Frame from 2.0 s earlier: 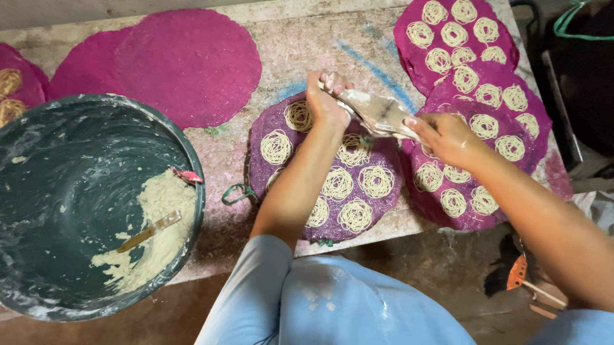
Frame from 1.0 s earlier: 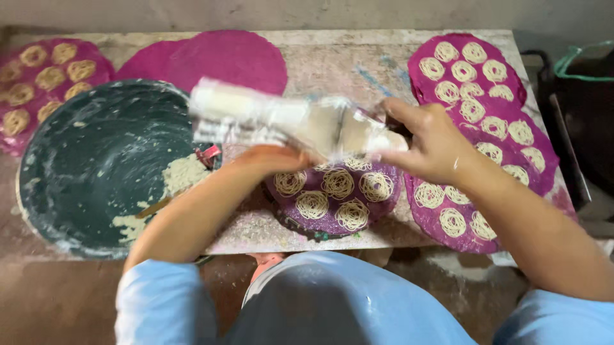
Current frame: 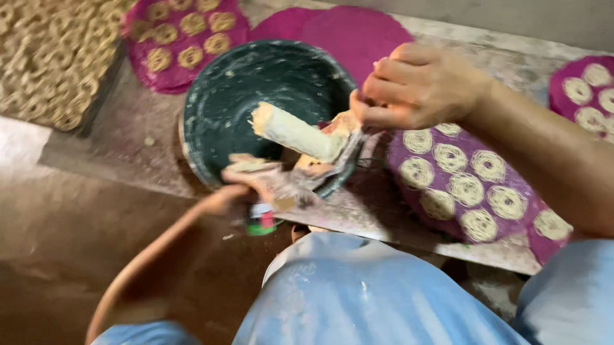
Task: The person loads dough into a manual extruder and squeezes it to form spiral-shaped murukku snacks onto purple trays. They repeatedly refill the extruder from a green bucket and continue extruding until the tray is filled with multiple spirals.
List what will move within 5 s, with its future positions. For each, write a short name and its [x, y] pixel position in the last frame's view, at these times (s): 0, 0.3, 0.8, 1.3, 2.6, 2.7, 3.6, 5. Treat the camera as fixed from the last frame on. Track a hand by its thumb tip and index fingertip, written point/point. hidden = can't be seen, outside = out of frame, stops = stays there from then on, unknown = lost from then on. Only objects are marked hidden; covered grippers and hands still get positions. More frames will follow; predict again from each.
extruder barrel with wooden handles: [272, 190] [222, 154] [220, 164] [226, 164] [223, 122] [211, 108] [257, 149] [308, 97]
wooden extruder plunger: [326, 142] [243, 99] [227, 114] [230, 112] [225, 61] [207, 56] [298, 114] [288, 137]
wooden spatula: [287, 169] [287, 169] [293, 176] [299, 183] [242, 117] [248, 136] [258, 148] [308, 167]
left hand: [247, 185]/[274, 196] [249, 156]/[246, 146] [242, 155]/[213, 131] [245, 156]/[224, 134] [235, 120]/[212, 94] [227, 110]/[207, 88] [272, 160]/[271, 135] [299, 168]/[303, 147]
right hand: [367, 91]/[355, 98] [322, 157]/[327, 145] [324, 138]/[316, 131] [325, 193]/[312, 185] [273, 134]/[254, 110] [282, 150]/[269, 129] [284, 152]/[276, 147] [322, 141]/[313, 94]

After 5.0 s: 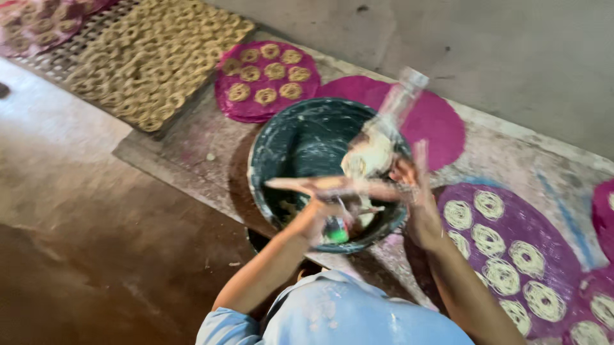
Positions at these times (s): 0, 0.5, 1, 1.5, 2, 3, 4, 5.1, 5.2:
extruder barrel with wooden handles: [367, 158] [423, 234] [519, 261] outside outside [613, 334] outside [545, 292] [538, 287]
wooden extruder plunger: [341, 189] [506, 273] [604, 299] outside outside outside outside [610, 306] [597, 296]
round purple tray with spirals: [504, 259] [504, 259] [504, 259] [470, 252] [461, 255] [467, 246] [490, 233] [510, 240] [510, 240]
left hand: [343, 219]/[351, 201] [438, 260]/[436, 242] [490, 275]/[493, 229] [403, 243]/[392, 218] [398, 241]/[402, 215] [428, 260]/[408, 241] [443, 247]/[448, 238] [537, 221]/[568, 211] [528, 211]/[553, 204]
right hand: [385, 203]/[385, 161] [512, 284]/[540, 254] outside/[552, 279] outside outside outside outside outside outside

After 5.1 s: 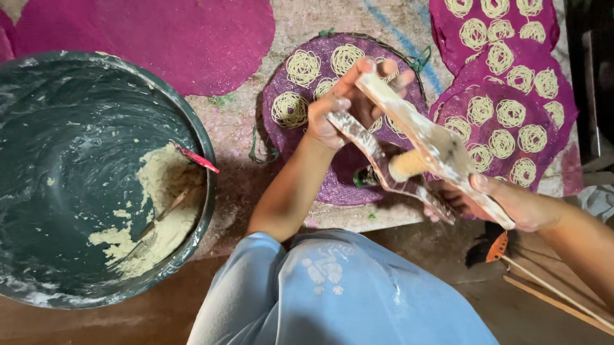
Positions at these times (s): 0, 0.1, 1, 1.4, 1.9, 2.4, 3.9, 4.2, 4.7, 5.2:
extruder barrel with wooden handles: [384, 168] [379, 162] [378, 147] [374, 139] [368, 153] [322, 162] [335, 120] [375, 124] [435, 147] [447, 161]
wooden extruder plunger: [436, 153] [426, 145] [419, 137] [410, 129] [417, 142] [349, 142] [374, 108] [422, 123] [477, 167] [485, 182]
left hand: [343, 105]/[369, 73] [334, 92]/[355, 68] [331, 74]/[346, 68] [339, 99]/[357, 117] [311, 133]/[317, 101] [245, 96]/[266, 93] [288, 160]/[293, 135] [299, 164]/[303, 146] [275, 161]/[271, 141] [284, 131]/[268, 118]
right hand: [476, 177]/[436, 183] [466, 166]/[431, 179] [451, 163]/[438, 187] [447, 158]/[422, 167] [455, 182]/[411, 183] [385, 160]/[378, 185] [405, 137]/[379, 152] [446, 166]/[395, 154] [479, 195]/[446, 182] [485, 216]/[439, 182]

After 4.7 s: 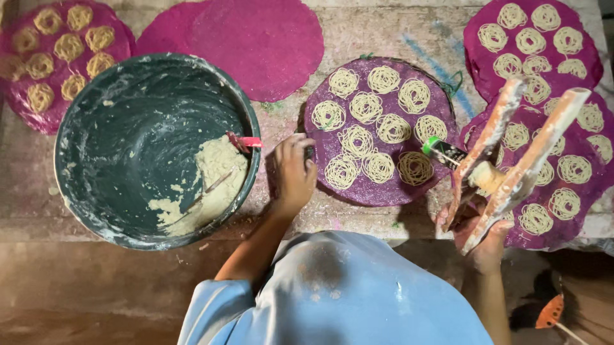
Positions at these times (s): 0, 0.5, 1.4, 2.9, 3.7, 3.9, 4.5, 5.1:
extruder barrel with wooden handles: [465, 165] [474, 174] [487, 178] [383, 185] [370, 154] [384, 154] [381, 135] [346, 125]
wooden extruder plunger: [508, 187] [514, 197] [522, 200] [415, 167] [393, 140] [407, 139] [405, 126] [364, 112]
round magenta mesh mat: [254, 43] [254, 43] [262, 39] [385, 129] stops
left hand: [310, 162]/[309, 143] [321, 135]/[309, 124] [290, 92]/[281, 69] [326, 90]/[370, 86] [312, 77]/[328, 88] [325, 79]/[339, 91] [351, 130]/[358, 125] [275, 67]/[299, 77]
right hand: [510, 214]/[477, 202] [514, 230]/[467, 196] [513, 231]/[485, 207] [446, 183]/[416, 211] [421, 159]/[424, 187] [436, 159]/[440, 182] [428, 143]/[424, 161] [389, 126]/[388, 135]

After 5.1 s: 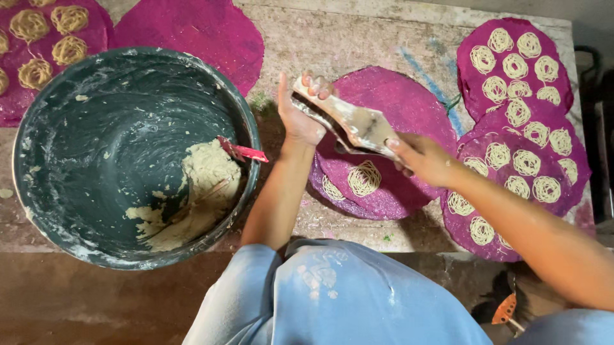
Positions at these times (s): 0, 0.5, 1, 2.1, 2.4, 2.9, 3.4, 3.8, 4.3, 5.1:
extruder barrel with wooden handles: [347, 139] [344, 136] [351, 122] [339, 100] [345, 91] [351, 83] [355, 66] [313, 99] [154, 265] [67, 201]
wooden extruder plunger: [366, 127] [360, 122] [370, 111] [354, 85] [362, 75] [367, 69] [374, 58] [346, 87] [210, 305] [79, 137]
left hand: [278, 74]/[303, 87] [279, 72]/[300, 80] [294, 66]/[323, 71] [275, 33]/[297, 49] [285, 30]/[301, 43] [283, 21]/[306, 30] [319, 55]/[322, 61] [343, 123]/[332, 82] [120, 342]/[164, 305] [110, 197]/[95, 187]
right hand: [390, 143]/[385, 151] [388, 136]/[380, 140] [395, 125]/[394, 139] [378, 97]/[378, 107] [383, 88]/[392, 103] [389, 81]/[394, 93] [391, 70]/[395, 88] [393, 135]/[396, 98] [259, 282]/[244, 256] [223, 185]/[213, 175]

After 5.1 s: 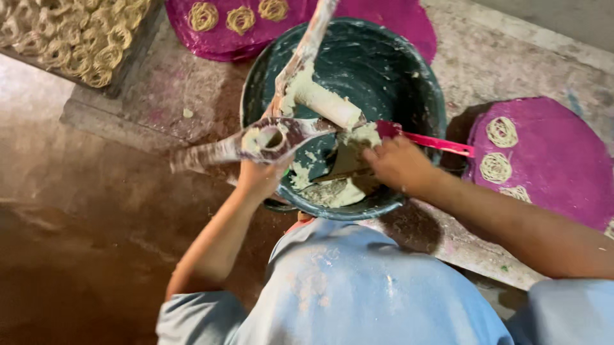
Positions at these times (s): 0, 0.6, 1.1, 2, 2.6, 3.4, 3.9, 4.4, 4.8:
extruder barrel with wooden handles: [269, 140] [271, 155] [270, 152] [272, 150] [272, 149] [271, 147] [270, 146] [269, 146] [264, 141]
wooden extruder plunger: [302, 88] [283, 97] [282, 92] [285, 92] [284, 90] [282, 88] [281, 86] [280, 87] [276, 80]
wooden spatula: [341, 175] [340, 142] [341, 140] [387, 164] [413, 162] stops
red plastic spatula: [424, 140] [424, 140] [424, 140] [424, 140] [346, 138] [340, 122] [339, 58] [311, 59] [314, 109]
left hand: [301, 148]/[293, 135] [292, 150]/[282, 142] [297, 141]/[273, 111] [295, 141]/[280, 122] [297, 138]/[271, 108] [294, 136]/[267, 106] [293, 136]/[267, 107] [293, 142]/[270, 119] [290, 137]/[262, 110]
right hand: [378, 168]/[369, 156] [382, 150]/[363, 141] [387, 136]/[361, 136] [406, 169]/[394, 175] [376, 126]/[376, 124] [330, 121]/[319, 104] [337, 109]/[337, 107] [306, 128]/[295, 112] [324, 139]/[312, 143]

